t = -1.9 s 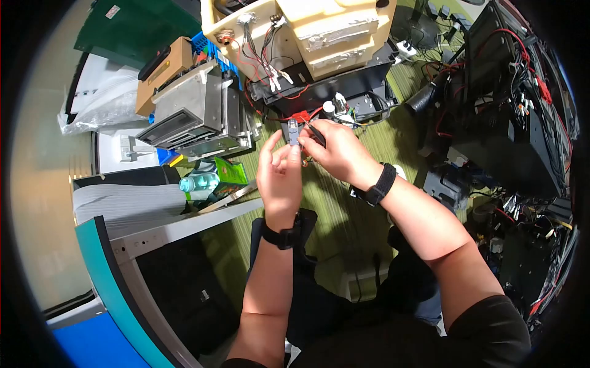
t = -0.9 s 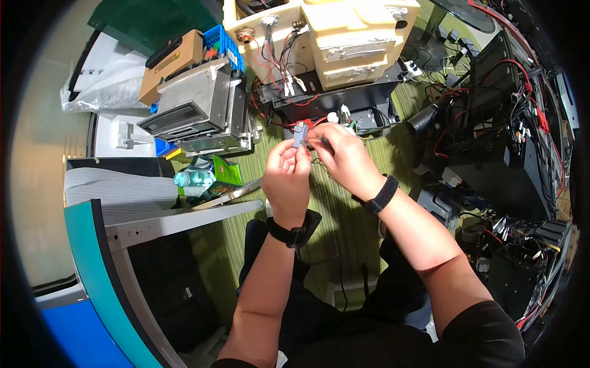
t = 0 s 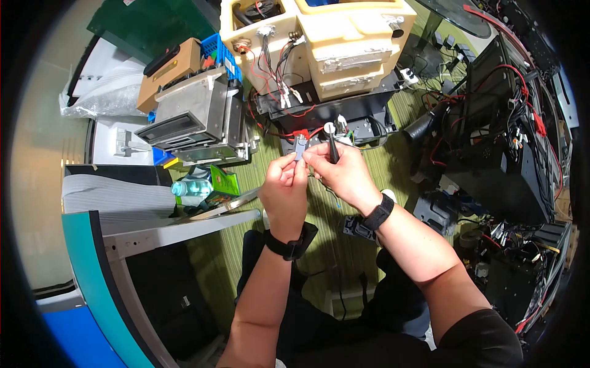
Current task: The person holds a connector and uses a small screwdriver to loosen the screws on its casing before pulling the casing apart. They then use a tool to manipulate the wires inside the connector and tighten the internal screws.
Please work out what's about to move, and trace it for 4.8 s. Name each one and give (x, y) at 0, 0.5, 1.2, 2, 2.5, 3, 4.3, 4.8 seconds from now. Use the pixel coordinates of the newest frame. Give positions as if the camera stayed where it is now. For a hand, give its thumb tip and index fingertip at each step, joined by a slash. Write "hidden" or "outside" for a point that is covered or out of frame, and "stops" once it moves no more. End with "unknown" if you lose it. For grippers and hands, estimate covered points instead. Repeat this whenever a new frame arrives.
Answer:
gray serial connector with short wires: (301, 147) (287, 144) (298, 146) stops
small black screwdriver: (333, 148) (322, 155) (316, 162) (326, 151) (326, 151) (327, 148) (327, 150) (316, 162)
left hand: (302, 164)/(293, 155) (290, 158)/(281, 151) (298, 161)/(292, 151) stops
right hand: (307, 157)/(306, 157) (309, 155)/(312, 146) (309, 162)/(309, 155) (306, 156)/(308, 152) (301, 159)/(301, 156) (302, 152)/(301, 154) (306, 153)/(306, 153) (307, 165)/(307, 153)

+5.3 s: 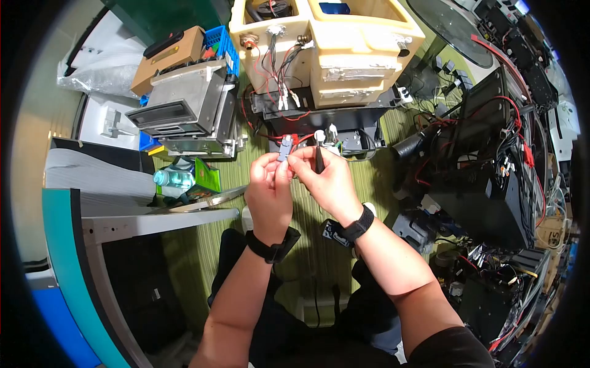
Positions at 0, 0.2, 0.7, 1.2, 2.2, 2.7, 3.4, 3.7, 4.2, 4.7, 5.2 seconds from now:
gray serial connector with short wires: (285, 148) (287, 148) (289, 148) (287, 150) (283, 153) (284, 152) (284, 153) (291, 157) (293, 160) stops
left hand: (285, 165)/(277, 155) (286, 166)/(280, 158) (284, 166)/(282, 158) (281, 162)/(281, 157) (277, 165)/(275, 158) (278, 165)/(275, 157) (276, 164)/(276, 159) (282, 166)/(285, 162) (283, 167)/(287, 161) (288, 170)/(285, 164) (287, 171)/(285, 166)
right hand: (293, 158)/(292, 159) (294, 159)/(295, 161) (294, 157)/(291, 159) (294, 159)/(295, 159) (290, 161)/(287, 163) (295, 164)/(296, 159) (294, 161)/(298, 149) (299, 152)/(299, 147) (294, 158)/(298, 155) (296, 156)/(301, 153) (297, 159)/(305, 155)

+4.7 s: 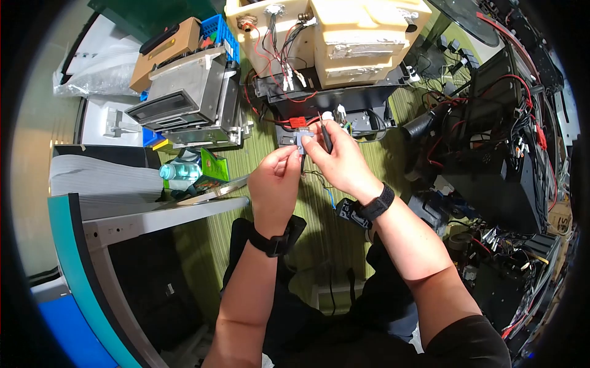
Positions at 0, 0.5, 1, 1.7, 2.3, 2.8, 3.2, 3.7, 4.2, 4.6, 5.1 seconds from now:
gray serial connector with short wires: (303, 141) (305, 143) (308, 145) (313, 145) (315, 144) (317, 146) (319, 147) (320, 147) (315, 145) stops
small black screwdriver: (325, 136) (328, 139) (332, 141) (339, 140) (341, 139) (339, 140) (341, 141) (348, 139) (346, 139) (350, 138) (352, 134)
left hand: (298, 153)/(294, 148) (296, 155)/(293, 150) (302, 157)/(298, 154) (305, 154)/(302, 150) (308, 157)/(306, 151) (309, 159)/(308, 154) (310, 160)/(306, 156) (317, 160)/(309, 144) (318, 159)/(308, 141) (319, 151)/(301, 135) (319, 152)/(298, 135)
right hand: (305, 139)/(310, 135) (306, 142)/(314, 137) (309, 149)/(322, 145) (313, 147)/(325, 145) (315, 147)/(326, 144) (315, 147)/(323, 146) (316, 146)/(325, 145) (323, 144)/(328, 145) (323, 144)/(317, 135) (330, 131)/(319, 128) (334, 126)/(322, 135)

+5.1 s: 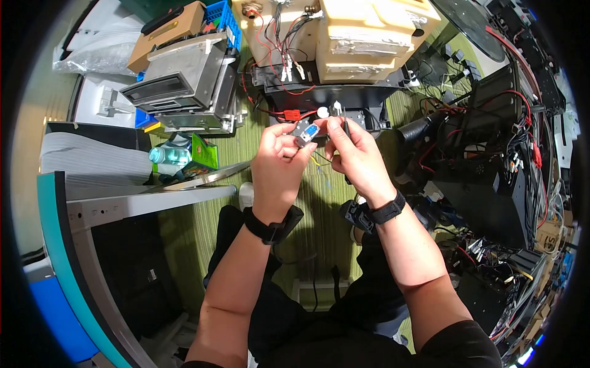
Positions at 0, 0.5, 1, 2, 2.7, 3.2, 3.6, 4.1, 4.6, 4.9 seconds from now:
gray serial connector with short wires: (307, 134) (298, 132) (287, 134) (254, 157) (266, 147) (275, 137) (273, 132) (286, 130) stops
small black screwdriver: (348, 131) (339, 135) (346, 132) hidden hidden hidden (316, 131) (324, 129) (320, 137) (318, 138)
left hand: (312, 146)/(292, 127) (305, 144)/(296, 131) (296, 146)/(286, 136) (263, 169)/(256, 159) (271, 161)/(269, 148) (276, 152)/(282, 138) (270, 147)/(281, 138) (286, 145)/(295, 142) (289, 143)/(296, 141) (291, 143)/(294, 134)
right hand: (330, 121)/(317, 129) (314, 133)/(310, 129) (323, 130)/(320, 127) (317, 207)/(314, 207) (332, 183)/(333, 178) (349, 141)/(346, 133) (294, 134)/(297, 133) (300, 131)/(299, 131) (295, 142)/(294, 140) (300, 140)/(304, 132)

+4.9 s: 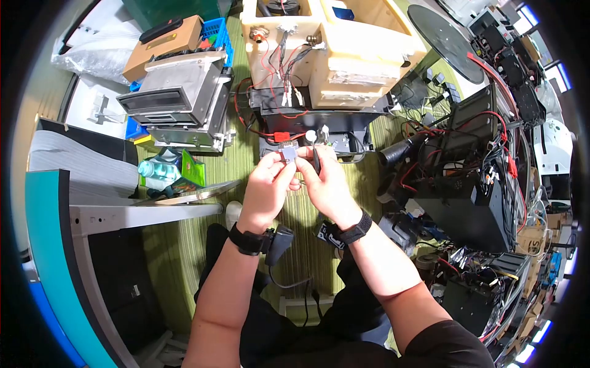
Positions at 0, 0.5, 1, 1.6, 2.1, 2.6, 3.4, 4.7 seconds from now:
small black screwdriver: (315, 159) (323, 159) (322, 163) (331, 163) (394, 106) (386, 102) (330, 160) (322, 159)
left hand: (292, 163)/(293, 155) (295, 164)/(293, 152) (297, 164)/(297, 154) (307, 165)/(309, 160) (305, 161)/(307, 161) (299, 160)/(303, 160) (294, 159)/(300, 156) (283, 149)/(299, 151)
right hand: (300, 161)/(302, 153) (300, 164)/(302, 159) (302, 163)/(305, 164) (316, 165)/(319, 168) (382, 110)/(387, 111) (374, 107)/(379, 108) (309, 159)/(310, 163) (302, 160)/(305, 158)

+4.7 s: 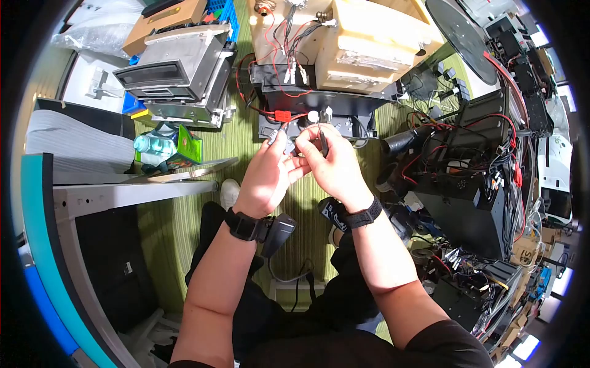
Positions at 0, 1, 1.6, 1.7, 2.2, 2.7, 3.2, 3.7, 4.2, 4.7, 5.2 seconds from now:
gray serial connector with short wires: (281, 142) (289, 140) (288, 145) (288, 146) (290, 145) (294, 145) (289, 144) (290, 141) stops
small black screwdriver: (324, 144) (333, 140) (333, 144) (331, 145) (322, 150) (336, 143) (326, 156) stops
right hand: (302, 143)/(305, 141) (312, 132)/(311, 137) (312, 141)/(313, 144) (311, 142)/(313, 142) (306, 147)/(310, 145) (311, 142)/(313, 140) (304, 155)/(303, 142) (300, 151)/(304, 138) stops

